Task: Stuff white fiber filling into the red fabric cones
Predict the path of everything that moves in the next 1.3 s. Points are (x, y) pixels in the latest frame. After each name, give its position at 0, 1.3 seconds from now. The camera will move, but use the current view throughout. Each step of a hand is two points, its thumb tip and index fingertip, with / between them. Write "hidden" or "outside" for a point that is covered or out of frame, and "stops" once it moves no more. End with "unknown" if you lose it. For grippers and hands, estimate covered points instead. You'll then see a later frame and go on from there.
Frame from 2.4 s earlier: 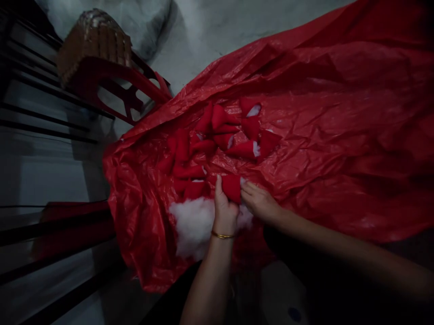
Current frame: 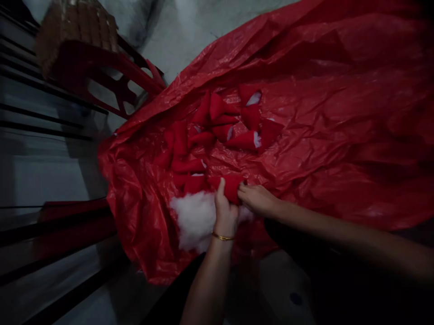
right hand: (238, 198)/(234, 199) (249, 200)/(239, 200)

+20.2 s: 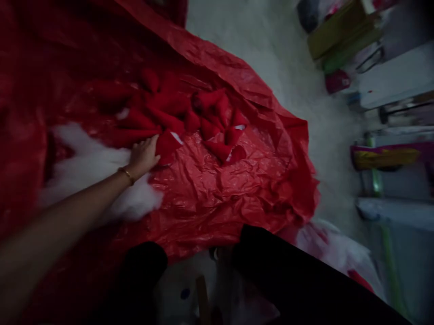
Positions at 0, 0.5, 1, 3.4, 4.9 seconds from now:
red fabric cone: (166, 145) (193, 166) (200, 186) (199, 178) (199, 178)
red fabric cone: (159, 151) (159, 151) (159, 151) (126, 167) (144, 177)
left hand: (161, 152)/(159, 136) (184, 178)/(183, 165) (186, 197)/(193, 180) (131, 157)/(136, 155) (138, 171)/(148, 166)

